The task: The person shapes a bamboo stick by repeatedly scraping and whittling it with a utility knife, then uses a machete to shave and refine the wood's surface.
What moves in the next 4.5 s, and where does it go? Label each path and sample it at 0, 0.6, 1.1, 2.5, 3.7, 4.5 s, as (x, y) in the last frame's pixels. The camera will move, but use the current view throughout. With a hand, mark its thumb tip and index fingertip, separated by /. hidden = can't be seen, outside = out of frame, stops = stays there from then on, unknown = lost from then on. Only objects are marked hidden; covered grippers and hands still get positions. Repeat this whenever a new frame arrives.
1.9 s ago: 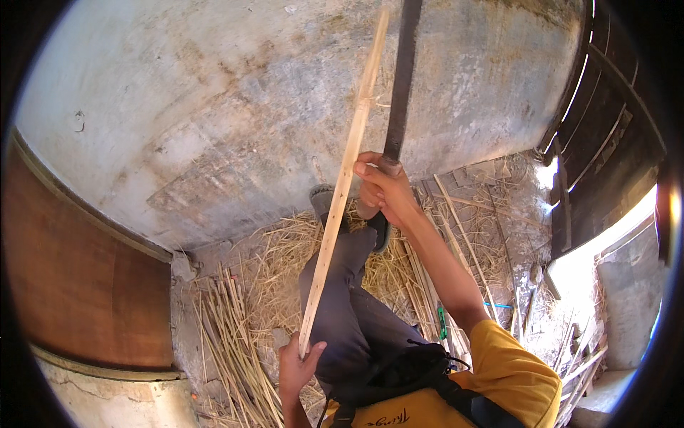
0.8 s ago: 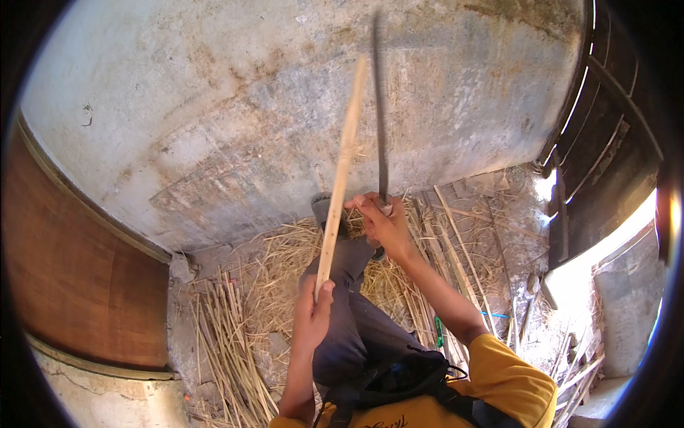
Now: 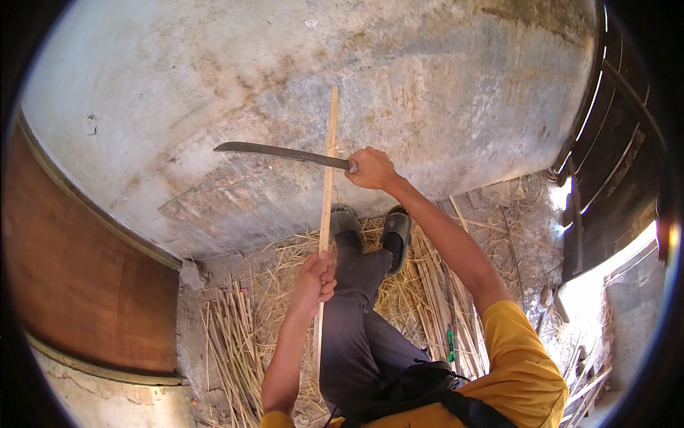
bamboo stick: (326, 214) (331, 216) (331, 218) (329, 221) (346, 215) (377, 244)
machete: (299, 155) (295, 165) (294, 169) (298, 137) (303, 190) (373, 144)
left hand: (324, 250)/(329, 263) (331, 252)/(333, 267) (327, 252)/(329, 268) (325, 250)/(327, 270) (328, 306)/(319, 306) (335, 350)/(325, 349)
right hand: (348, 175)/(353, 174) (352, 171)/(354, 168) (350, 180)/(354, 177) (347, 170)/(354, 169) (371, 205)/(375, 201) (420, 196)/(422, 188)

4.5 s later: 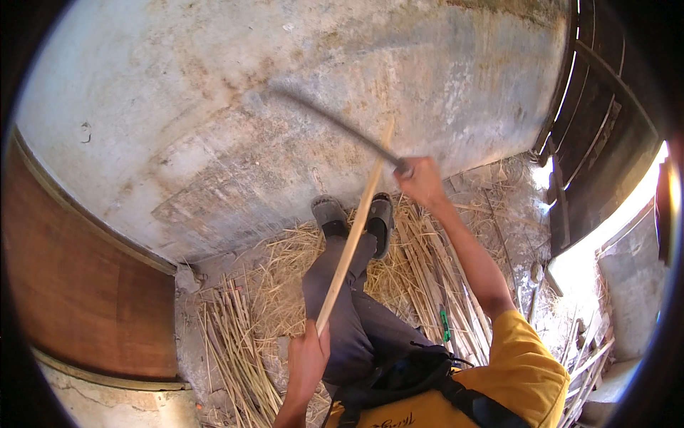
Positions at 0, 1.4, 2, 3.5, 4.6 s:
bamboo stick: (359, 223) (321, 222) (346, 219) (389, 230) (385, 222)
machete: (347, 128) (459, 280) (456, 286) stops
green utility knife: (445, 325) (445, 325) (445, 325) (402, 254) (389, 272)
left hand: (328, 327)/(318, 328) (313, 309)/(311, 325) (331, 310)/(331, 324) (354, 312)/(354, 298) (358, 298)/(366, 300)
right hand: (396, 176)/(398, 169) (469, 318)/(473, 319) (435, 319)/(446, 318) (369, 262)/(362, 250) (385, 287)/(385, 262)

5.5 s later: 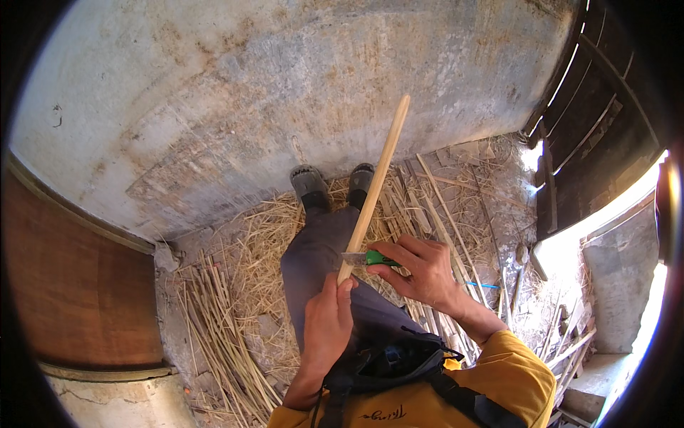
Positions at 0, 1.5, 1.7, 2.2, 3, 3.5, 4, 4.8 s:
bamboo stick: (372, 197) (371, 214) (360, 220) (337, 239) (380, 230) (366, 212) (364, 197) (373, 189)
green utility knife: (376, 258) (405, 204) (402, 193) (443, 167) (428, 198) (410, 211) (379, 262) (372, 268)
left hand: (344, 281)/(350, 283) (344, 297)/(338, 301) (340, 303)/(336, 307) (322, 314)/(329, 322) (351, 315)/(335, 300) (332, 308)/(330, 305) (338, 296)/(341, 287) (340, 293)/(355, 287)
right hand: (370, 272)/(373, 247) (385, 217)/(394, 198) (391, 201)/(397, 187) (435, 167)/(439, 166) (398, 200)/(397, 200) (401, 217)/(396, 207) (367, 277)/(373, 256) (364, 281)/(367, 259)

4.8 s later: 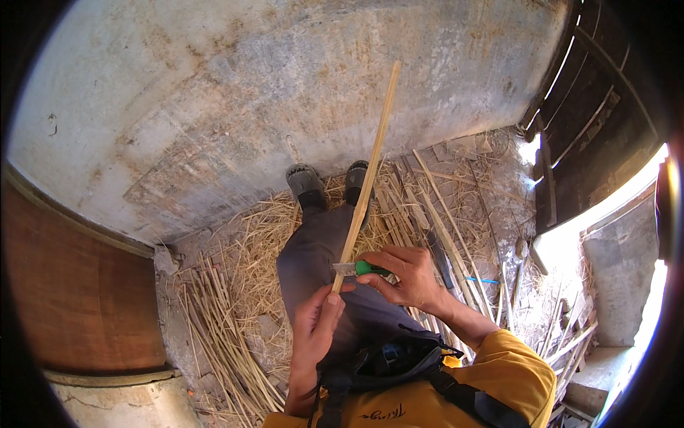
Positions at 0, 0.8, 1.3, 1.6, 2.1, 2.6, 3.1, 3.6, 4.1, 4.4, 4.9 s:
bamboo stick: (367, 187) (360, 190) (350, 194) (365, 217) (359, 243) (357, 245) (379, 231) (388, 215) (372, 200) stops
green utility knife: (367, 267) (364, 263) (358, 262) (397, 199) (441, 145) (434, 191) (424, 197) (432, 201) (388, 256) (377, 261) (376, 261)
left hand: (336, 293)/(351, 286) (334, 295)/(347, 288) (329, 299)/(341, 290) (334, 313)/(347, 306) (326, 333)/(338, 330) (320, 317)/(341, 324) (322, 312)/(333, 305) (341, 287)/(348, 273) (341, 283)/(344, 269) (342, 288)/(347, 271) (344, 286)/(343, 266)
right hand: (360, 281)/(362, 258) (360, 274)/(362, 255) (353, 273)/(356, 253) (384, 211)/(390, 196) (431, 145)/(438, 146) (417, 184)/(404, 179) (397, 199)/(391, 190) (397, 207)/(394, 189) (376, 269)/(382, 244) (369, 275)/(370, 249) (368, 276)/(369, 251)

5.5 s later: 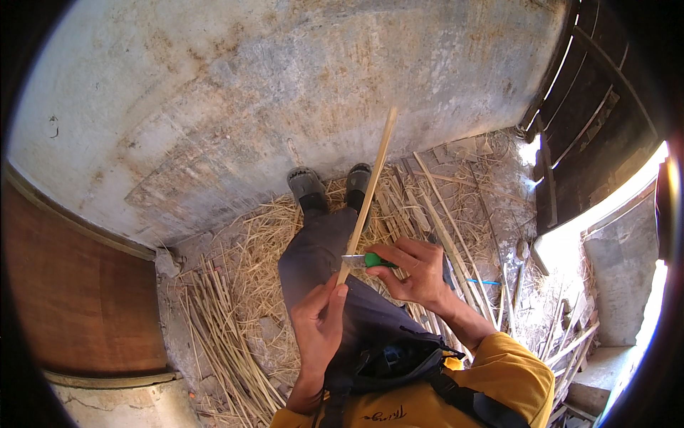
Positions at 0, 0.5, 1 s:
bamboo stick: (367, 203) (365, 205) (368, 220)
green utility knife: (374, 260) (374, 260) (390, 230)
right hand: (368, 272)/(371, 248) (367, 272)/(370, 250) (382, 239)/(387, 222)

